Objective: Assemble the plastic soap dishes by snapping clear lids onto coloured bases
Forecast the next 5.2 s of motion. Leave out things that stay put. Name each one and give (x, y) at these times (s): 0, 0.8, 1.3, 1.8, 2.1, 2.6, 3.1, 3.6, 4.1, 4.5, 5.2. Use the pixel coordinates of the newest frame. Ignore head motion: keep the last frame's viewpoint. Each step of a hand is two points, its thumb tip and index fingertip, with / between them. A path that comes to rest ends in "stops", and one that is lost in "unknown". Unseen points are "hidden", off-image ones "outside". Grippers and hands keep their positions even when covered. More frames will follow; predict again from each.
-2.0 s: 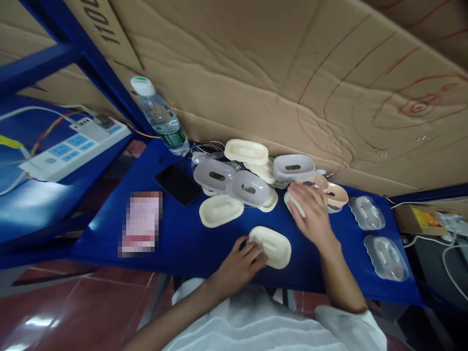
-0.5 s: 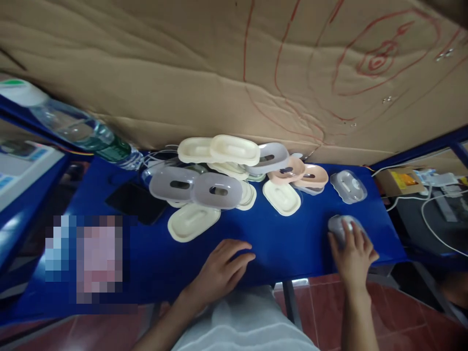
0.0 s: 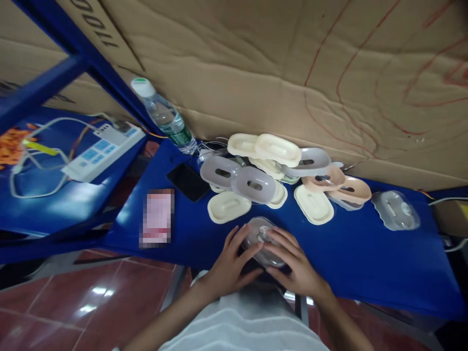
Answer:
clear plastic lid: (264, 240) (306, 227) (292, 195) stops
grey slotted soap dish tray: (263, 244) (268, 252) (269, 249) (290, 233) (292, 219) (284, 225) stops
cream soap dish base: hidden hidden hidden (272, 254) (272, 252) (274, 247) (312, 201) (300, 232) (305, 221) (300, 209) (305, 237)
clear plastic lid: (397, 210) (397, 210) (397, 210) (397, 210) (397, 210) (397, 210) (397, 210) (397, 210) (397, 210) (397, 210) (387, 214)
grey slotted soap dish tray: (394, 212) (394, 212) (394, 212) (394, 212) (394, 212) (394, 212) (394, 212) (394, 212) (394, 212) (394, 212) (384, 215)
left hand: (256, 263)/(262, 245) (249, 260)/(261, 255) (263, 265)/(268, 258) (266, 272)/(274, 264) (262, 265)/(269, 266) (265, 263)/(274, 262) (269, 259)/(282, 254) (269, 259)/(284, 255) (269, 259)/(284, 253) (266, 259)/(280, 254) (273, 271)/(287, 269)
right hand: (269, 266)/(262, 246) (303, 243)/(304, 228) (277, 266)/(272, 245) (291, 254)/(287, 239) (295, 238)/(293, 228) (285, 274)/(281, 259) (313, 224)/(311, 212) (319, 254)/(312, 243) (322, 235)/(302, 222) (304, 204)/(295, 191) (370, 219)/(391, 213)

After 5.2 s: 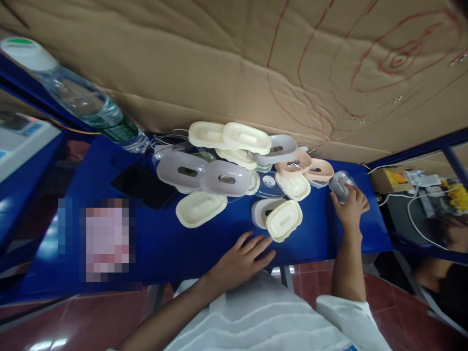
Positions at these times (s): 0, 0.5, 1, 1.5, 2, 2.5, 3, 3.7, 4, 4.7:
clear plastic lid: (343, 186) (338, 224) (213, 216) (185, 169) stops
grey slotted soap dish tray: (341, 188) (329, 227) (257, 239) (162, 256) (194, 251) (273, 186) (322, 199) (331, 204) stops
cream soap dish base: hidden (319, 232) (279, 242) (228, 254) (163, 271) (183, 226) (202, 215) (204, 213) stops
left hand: (260, 259)/(272, 253) (285, 284)/(270, 224) unknown
right hand: (332, 193)/(346, 185) (334, 242)/(342, 226) (216, 240)/(214, 217) (187, 191)/(187, 173) (203, 289)/(185, 268) (280, 207)/(273, 197) (320, 218)/(325, 208) (276, 236)/(276, 222) (274, 236)/(270, 224) (276, 236)/(274, 220)

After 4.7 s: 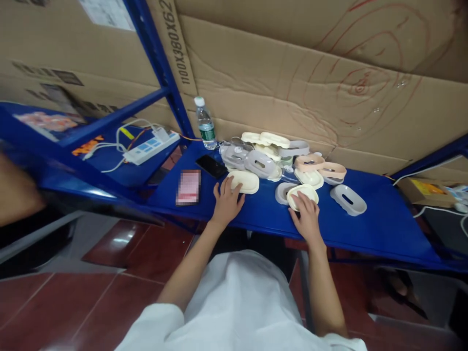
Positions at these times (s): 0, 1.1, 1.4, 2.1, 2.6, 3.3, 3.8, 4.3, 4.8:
clear plastic lid: (289, 172) (289, 172) (289, 172) (289, 172) (289, 172) (289, 172) (288, 175) (275, 195) (270, 188)
grey slotted soap dish tray: (284, 193) (284, 193) (284, 193) (296, 194) (268, 203) (261, 204) (269, 197) (275, 195) (270, 191)
cream soap dish base: (302, 198) (267, 200) (265, 199) (269, 202) (254, 208) hidden hidden hidden hidden
left hand: (242, 195)/(242, 185) (252, 214)/(255, 207) (256, 211)/(257, 207) (255, 215)/(258, 209) (248, 219)/(251, 204) (251, 217)/(255, 211) (262, 211)/(265, 199) (267, 208)/(269, 191) (263, 206)/(267, 191)
right hand: (292, 209)/(291, 197) (273, 212)/(282, 197) (287, 214)/(288, 200) (299, 205)/(301, 197) (270, 220)/(265, 210) (277, 205)/(272, 191) (288, 186)/(288, 170) (283, 210)/(279, 196) (278, 210)/(273, 185)

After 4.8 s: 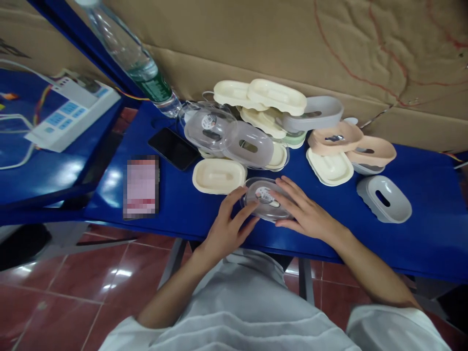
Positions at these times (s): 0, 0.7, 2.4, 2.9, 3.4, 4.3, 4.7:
clear plastic lid: (266, 198) (272, 200) hidden (417, 184) stops
grey slotted soap dish tray: (266, 203) (272, 204) hidden (413, 186) stops
clear plastic lid: (208, 127) (208, 127) (208, 127) (208, 127) (208, 127) (208, 127) (210, 183)
cream soap dish base: (219, 176) (219, 176) (219, 176) (219, 176) (216, 179) (246, 232) (239, 238)
grey slotted soap dish tray: (249, 144) (249, 144) (249, 144) (249, 144) (250, 148) (306, 211) (303, 207)
left hand: (256, 220)/(261, 203) (259, 219)/(265, 199) (260, 219)/(267, 198) (248, 223)/(258, 215) (217, 203)/(221, 189) (236, 235)/(239, 219) (212, 206)/(214, 189)

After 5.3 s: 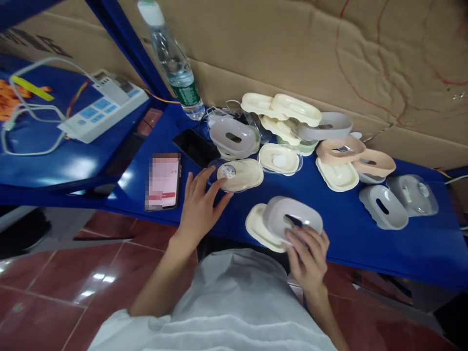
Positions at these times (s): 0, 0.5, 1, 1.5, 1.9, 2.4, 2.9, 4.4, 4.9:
clear plastic lid: (225, 174) (227, 174) (227, 174) (227, 174) (227, 174) (227, 174) (227, 174) (236, 177) (219, 190)
cream soap dish base: (241, 175) (241, 175) (241, 175) (241, 175) (241, 175) (241, 175) (241, 175) (238, 173) (246, 190)
grey slotted soap dish tray: (293, 220) (269, 222) (285, 221) (279, 209) (277, 208) (274, 201) (275, 200) (367, 246) (374, 235)
clear plastic lid: (282, 161) (282, 161) (282, 161) (280, 160) (292, 201) (276, 196) (277, 196) (373, 248) (381, 235)
left hand: (229, 194)/(229, 181) (249, 239)/(259, 227) (261, 231)/(273, 224) (259, 228)/(267, 217) (260, 222)/(262, 211) (264, 215)/(264, 196) (262, 216)/(268, 194) (230, 194)/(231, 177) (223, 202)/(217, 188)
right hand: (292, 244)/(287, 234) (269, 245)/(265, 236) (287, 246)/(286, 232) (296, 185)/(292, 174) (313, 185)/(303, 185) (279, 219)/(273, 196) (280, 215)/(270, 199) (360, 262)/(383, 242) (259, 206)/(249, 194)

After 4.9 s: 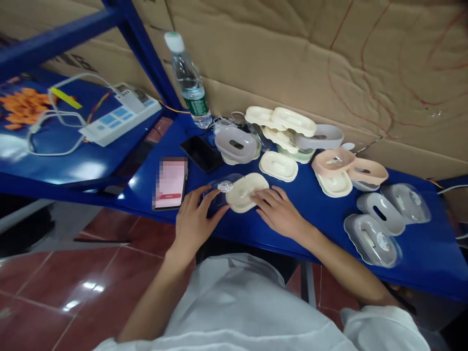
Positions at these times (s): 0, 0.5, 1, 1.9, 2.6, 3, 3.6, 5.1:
clear plastic lid: (223, 189) (232, 175) (233, 181) (233, 181) (233, 181) (226, 184) (277, 195) (272, 182)
cream soap dish base: (247, 192) (266, 193) (264, 195) hidden hidden hidden hidden hidden
grey slotted soap dish tray: (236, 143) (236, 143) (236, 142) (272, 194) (275, 199) (270, 203) (275, 204) (270, 191)
left hand: (226, 203)/(220, 189) (228, 191)/(222, 179) (232, 157)/(237, 148) (269, 212)/(279, 203) (260, 211)/(271, 193) (233, 198)/(233, 180) (274, 219)/(277, 194) (259, 205)/(261, 186)
right hand: (259, 207)/(250, 196) (279, 189)/(275, 178) (272, 198)/(268, 193) (282, 211)/(275, 199) (288, 203)/(282, 191) (284, 205)/(277, 192) (281, 223)/(285, 186) (284, 207)/(285, 185)

